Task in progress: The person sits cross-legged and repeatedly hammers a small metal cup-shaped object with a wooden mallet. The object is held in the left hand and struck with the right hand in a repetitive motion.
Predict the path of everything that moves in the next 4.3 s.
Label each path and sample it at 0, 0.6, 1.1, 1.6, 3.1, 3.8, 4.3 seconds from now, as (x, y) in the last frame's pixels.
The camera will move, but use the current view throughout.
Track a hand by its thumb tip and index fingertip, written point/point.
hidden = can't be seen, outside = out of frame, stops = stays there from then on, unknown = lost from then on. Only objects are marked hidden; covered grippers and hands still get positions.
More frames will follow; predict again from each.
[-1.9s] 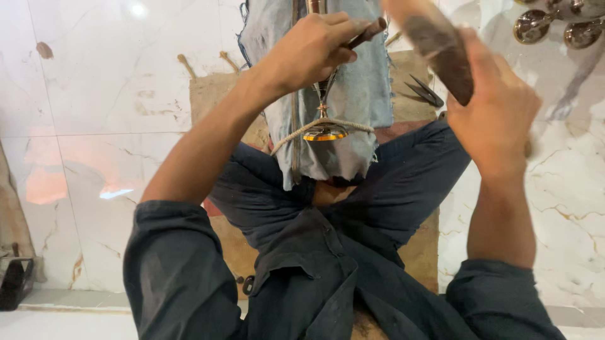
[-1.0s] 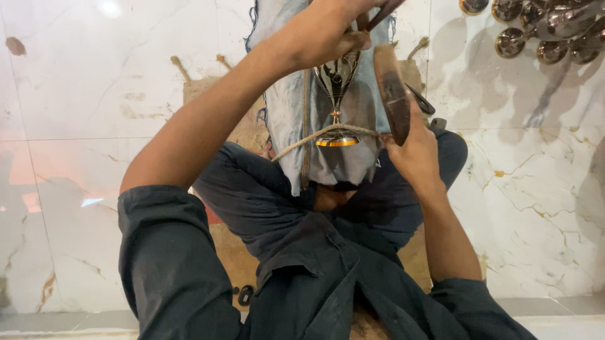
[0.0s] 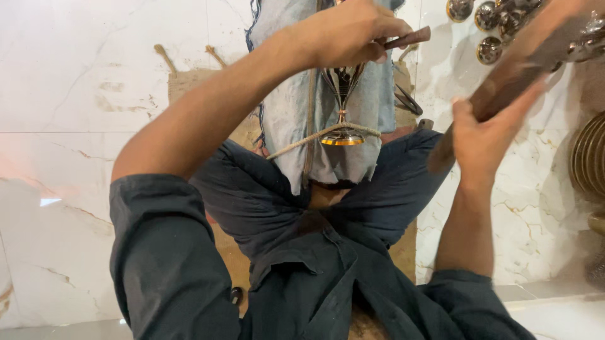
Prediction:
long wooden mallet stick: (506, 80) (409, 95) (462, 30) (404, 28) (397, 71) (446, 141) (438, 105)
small engraving chisel: (402, 40) (399, 24) (361, 19) (324, 39) (293, 17) (331, 10) (359, 4)
shiny metal vase with gold base: (342, 80) (342, 80) (342, 80) (342, 80) (342, 80) (342, 80) (356, 66)
left hand: (383, 58)/(404, 37) (377, 46)/(409, 10) (364, 43)/(374, 5) (341, 43)/(330, 33) (318, 17)/outside outside/(441, 329) (365, 35)/outside
right hand: (450, 108)/(512, 61) (409, 127)/(435, 82) (466, 67)/(490, 3) (451, 75)/(446, 10) (371, 115)/(413, 67) (422, 153)/(455, 129) (421, 135)/(457, 97)

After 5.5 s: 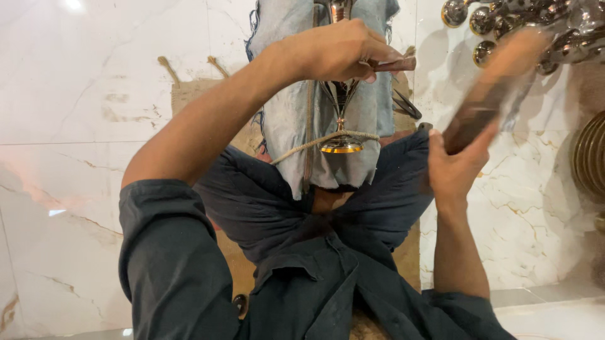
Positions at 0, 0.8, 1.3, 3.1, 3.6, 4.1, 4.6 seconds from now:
long wooden mallet stick: (480, 104) (459, 69) (399, 26) (397, 95) (509, 87) (466, 76) (413, 63)
small engraving chisel: (389, 65) (374, 35) (317, 43) hidden (387, 48) (353, 55) (344, 75)
left hand: (374, 78)/(404, 56) (363, 60)/(382, 25) (342, 58)/(329, 41) unknown
right hand: (431, 133)/(476, 105) (462, 95)/(487, 41) (459, 49)/(453, 11) (376, 118)/(404, 70) (461, 96)/(526, 53) unknown

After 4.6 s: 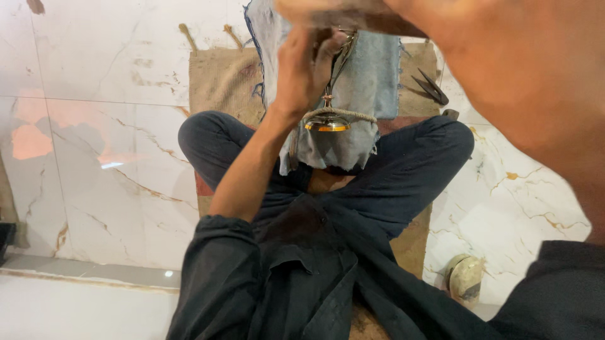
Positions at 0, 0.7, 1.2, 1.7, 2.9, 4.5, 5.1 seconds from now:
long wooden mallet stick: (378, 19) (462, 76) (405, 82) (461, 47) (370, 50) (415, 94) (427, 33)
small engraving chisel: (320, 36) (381, 39) hidden hidden hidden hidden (317, 32)
left hand: (342, 34)/(331, 21) (365, 55)/(385, 34) unknown
right hand: (460, 47)/(450, 10) (439, 101)/(493, 64) (415, 121)/(429, 65) (472, 67)/(484, 45) (422, 71)/(384, 30) (397, 123)/(443, 87) (451, 46)/outside

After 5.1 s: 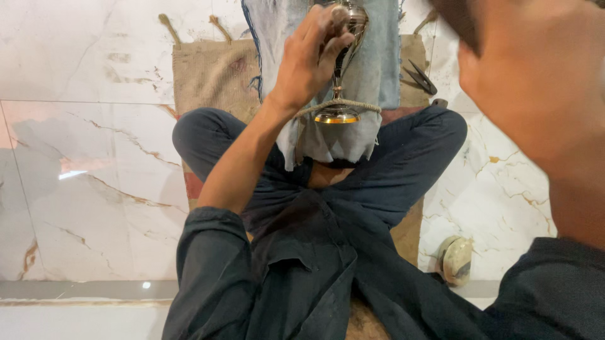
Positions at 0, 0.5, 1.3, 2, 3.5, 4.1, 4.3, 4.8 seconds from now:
long wooden mallet stick: (458, 21) (436, 47) (352, 111) (439, 136) (446, 53) (451, 84) (441, 99) (395, 110)
small engraving chisel: (337, 21) (319, 42) (291, 63) (391, 66) hidden (384, 44) (387, 54) (314, 68)
left hand: (350, 41)/(346, 16) (339, 39)/(327, 31) (314, 64)/(292, 47) (370, 71)/(398, 57) (337, 46)/(330, 38) (363, 59)/(390, 36) (366, 66)/(399, 48) (332, 72)/(320, 54)
right hand: (480, 33)/outside (489, 55)/(449, 19) (339, 144)/(371, 106) (411, 160)/(431, 145) (474, 58)/(440, 31) (444, 110)/(490, 75) (420, 124)/(467, 97) (361, 135)/(389, 101)

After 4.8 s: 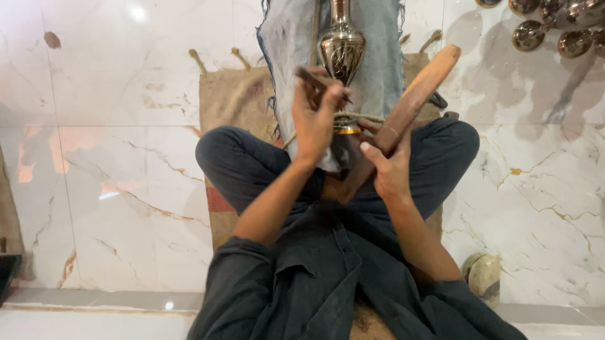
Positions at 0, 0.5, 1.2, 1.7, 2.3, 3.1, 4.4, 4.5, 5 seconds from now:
long wooden mallet stick: (399, 121) (458, 120) (510, 95) (446, 68) (463, 44) (445, 43) (511, 72) (448, 74) (429, 43)
small engraving chisel: (320, 85) (330, 57) (379, 67) (355, 57) (314, 63) (346, 53) (382, 50) (372, 45) (326, 51)
left hand: (336, 87)/(324, 72) (352, 65)/(346, 33) (364, 73)/(392, 55) (355, 69)/(358, 44) (338, 66)/(317, 51) (351, 68)/(350, 55) (363, 66)/(387, 39) (361, 63)/(379, 36) (344, 60)/(333, 50)
right hand: (366, 145)/(393, 113) (397, 129)/(423, 118) (456, 110)/(505, 77) (471, 85)/(477, 30) (471, 41)/(422, 4) (492, 75)/(448, 17) (446, 98)/(502, 69) (449, 90)/(493, 50) (468, 49)/(415, 19)

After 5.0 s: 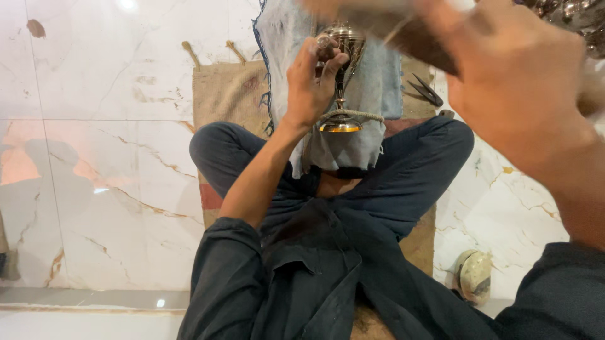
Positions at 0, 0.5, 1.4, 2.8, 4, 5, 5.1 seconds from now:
long wooden mallet stick: (430, 42) (446, 26) (463, 61) (482, 39) (417, 40) (450, 69) (444, 68)
small engraving chisel: (326, 47) (313, 56) (370, 42) (369, 23) hidden (379, 35) (369, 24)
left hand: (343, 57)/(333, 46) (334, 58)/(317, 48) (364, 59)/(377, 31) (364, 45)/(375, 15) (328, 66)/(322, 57) (370, 50)/(380, 27) (369, 43)/(375, 21)
right hand: (468, 50)/(418, 18) (465, 23)/(419, 4) (467, 74)/(505, 19) (476, 74)/(512, 8) (426, 23)/(377, 7) (453, 94)/(494, 38) (446, 106)/(474, 49)

